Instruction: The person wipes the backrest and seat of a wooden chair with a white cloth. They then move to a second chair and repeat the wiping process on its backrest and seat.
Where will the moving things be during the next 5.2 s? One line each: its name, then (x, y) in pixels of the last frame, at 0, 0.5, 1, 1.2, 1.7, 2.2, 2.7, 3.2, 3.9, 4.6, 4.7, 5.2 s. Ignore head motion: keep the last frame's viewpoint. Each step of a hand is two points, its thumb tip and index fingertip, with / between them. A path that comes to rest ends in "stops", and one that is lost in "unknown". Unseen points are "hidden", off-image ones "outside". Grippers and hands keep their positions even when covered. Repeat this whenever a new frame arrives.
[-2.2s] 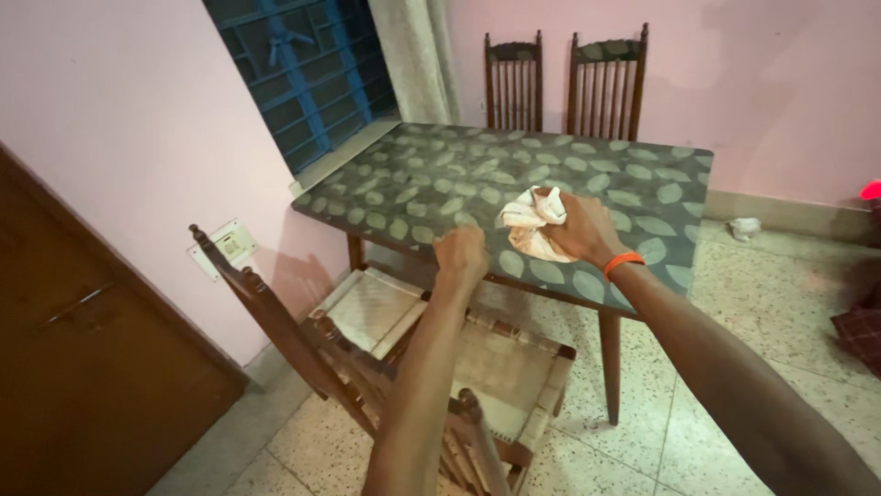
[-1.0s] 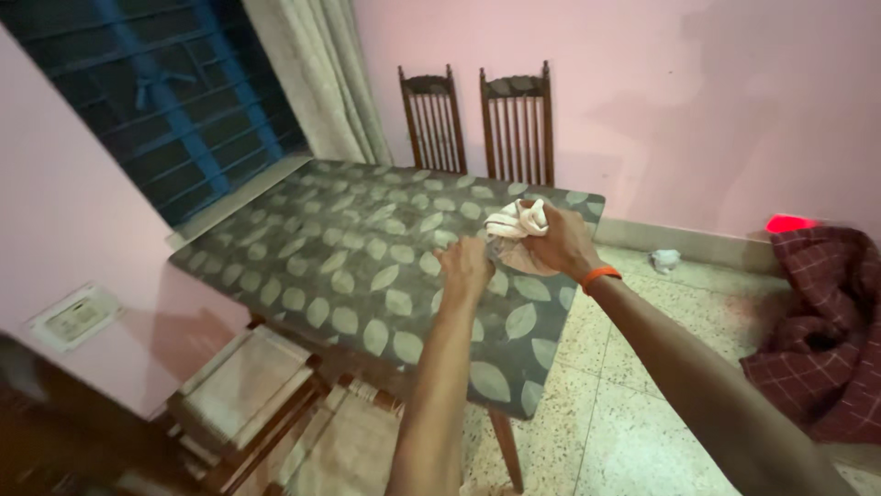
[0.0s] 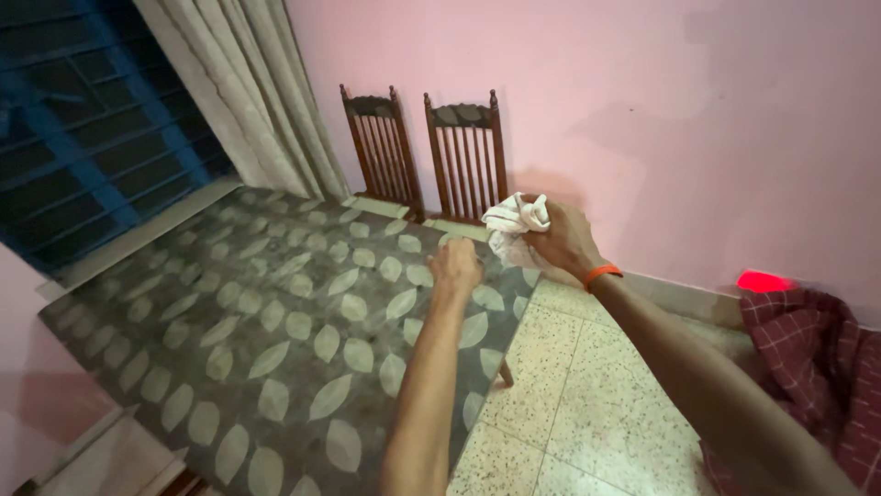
white cloth: (515, 226) (538, 167) (550, 109) (546, 104) (535, 95) (501, 83) (490, 64) (478, 78) (477, 104) stops
left hand: (474, 262)/(469, 253) (503, 207)/(491, 198) (526, 157)/(510, 139) (519, 150)/(502, 137) (507, 137)/(489, 126) (475, 128)/(462, 121) (463, 135)/(444, 123) (478, 104)/(460, 94) (493, 98)/(467, 91) (493, 102)/(473, 97) (492, 102)/(473, 97) (483, 107)/(469, 97)
right hand: (525, 233)/(523, 198) (547, 170)/(545, 144) (557, 113)/(555, 91) (554, 108)/(550, 86) (542, 97)/(537, 78) (509, 84)/(502, 68) (497, 71)/(496, 50) (485, 84)/(479, 69) (479, 110)/(474, 97) (485, 110)/(486, 97) (488, 114)/(488, 109) (488, 91)/(489, 104)

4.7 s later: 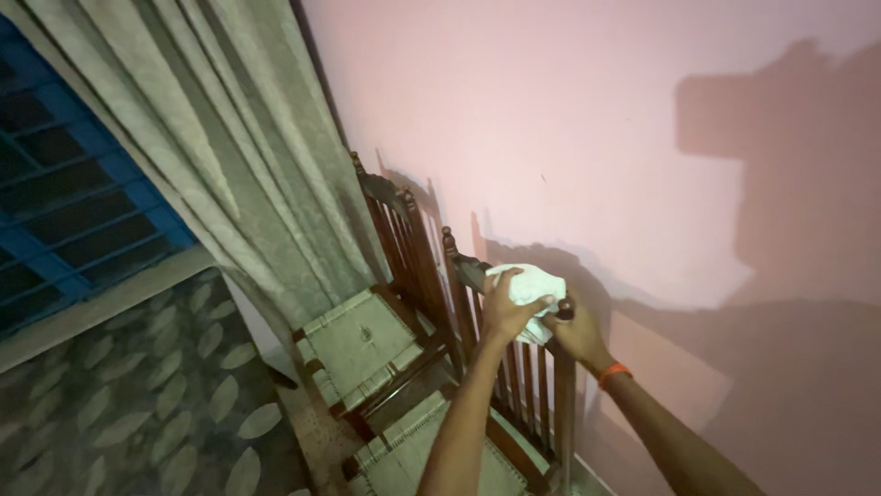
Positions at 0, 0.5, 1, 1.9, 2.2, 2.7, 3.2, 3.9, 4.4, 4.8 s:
white cloth: (531, 293) (525, 280) (529, 300) (516, 273) (491, 273) (544, 307) (518, 288) (513, 304) (534, 305) (541, 306)
left hand: (552, 302)/(520, 271) (537, 296)/(514, 266) (544, 319)/(510, 292) (520, 287)/(487, 262) (490, 277)/(470, 253) (530, 340)/(530, 302) (519, 294)/(515, 268) (555, 322)/(552, 297) (552, 310)/(541, 285) (553, 314)/(543, 287)
right hand: (541, 317)/(551, 295) (542, 288)/(541, 310) (551, 287)/(555, 320) (549, 300)/(558, 328) (550, 305)/(557, 332) (547, 308)/(556, 332) (546, 309)/(556, 334) (550, 311)/(558, 331) (553, 312)/(563, 331) (553, 312)/(566, 335)

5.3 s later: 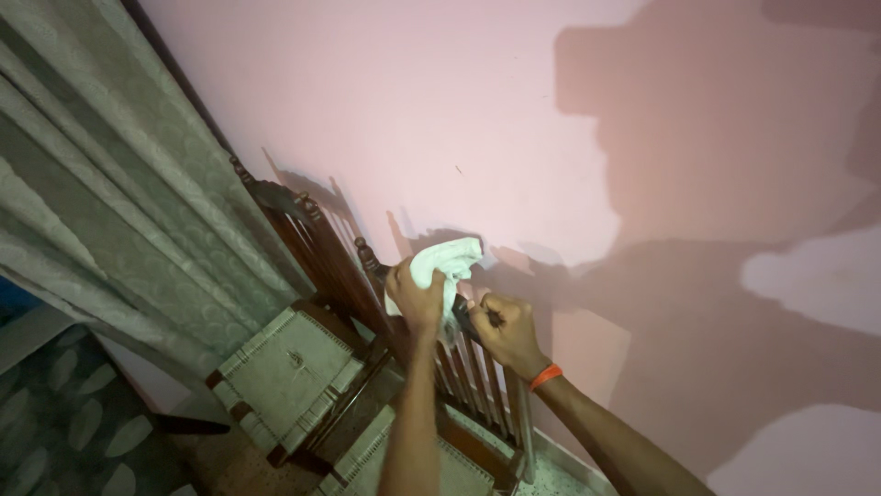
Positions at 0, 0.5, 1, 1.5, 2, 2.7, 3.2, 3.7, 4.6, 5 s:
white cloth: (442, 269) (431, 266) (462, 279) (444, 272) (468, 300) (440, 281) (465, 304) (454, 288) (437, 277) (455, 318)
left hand: (437, 272)/(408, 259) (429, 274)/(400, 262) (464, 286)/(444, 268) (448, 273)/(431, 250) (481, 317)/(480, 286) (445, 274)/(429, 259) (493, 328)/(493, 298) (467, 284)/(456, 272) (432, 284)/(403, 277) (455, 318)/(427, 304)
right hand: (473, 304)/(489, 322) (474, 304)/(491, 322) (475, 301)/(491, 322) (474, 298)/(488, 317) (473, 302)/(491, 320) (474, 305)/(487, 321) (476, 303)/(484, 315) (473, 303)/(486, 320) (468, 297)/(474, 311) (451, 315)/(460, 289)

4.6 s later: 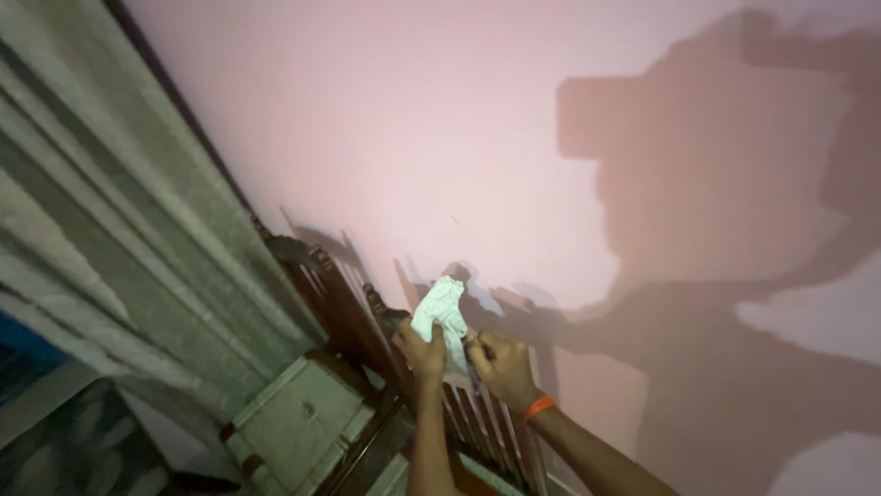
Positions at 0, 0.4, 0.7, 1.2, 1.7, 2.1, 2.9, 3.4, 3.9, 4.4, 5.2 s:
white cloth: (440, 317) (459, 359) (447, 365) (427, 416) (438, 436) (442, 441) outside outside outside outside hidden
left hand: (436, 324)/(408, 318) (459, 359)/(431, 346) (441, 369)/(413, 342) (414, 412)/(402, 377) (405, 420)/(405, 395) (386, 484)/(369, 463) outside outside outside outside unknown
right hand: (471, 339)/(477, 352) (454, 357)/(462, 331) (451, 396)/(476, 331) (431, 467)/(448, 363) (436, 478)/(448, 407) (445, 486)/(470, 414) outside outside outside outside unknown

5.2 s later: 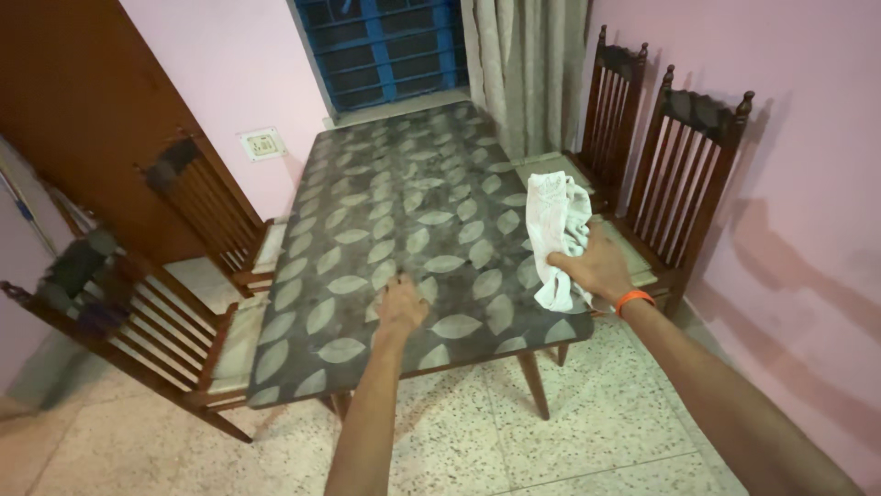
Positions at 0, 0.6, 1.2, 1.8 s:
white cloth: (557, 234) (516, 246) (519, 249) (508, 253)
left hand: (426, 304)/(407, 281) (410, 314)/(392, 284) stops
right hand: (551, 260)/(584, 227) (514, 270)/(551, 233) (516, 275)/(554, 240) (505, 279)/(544, 239)

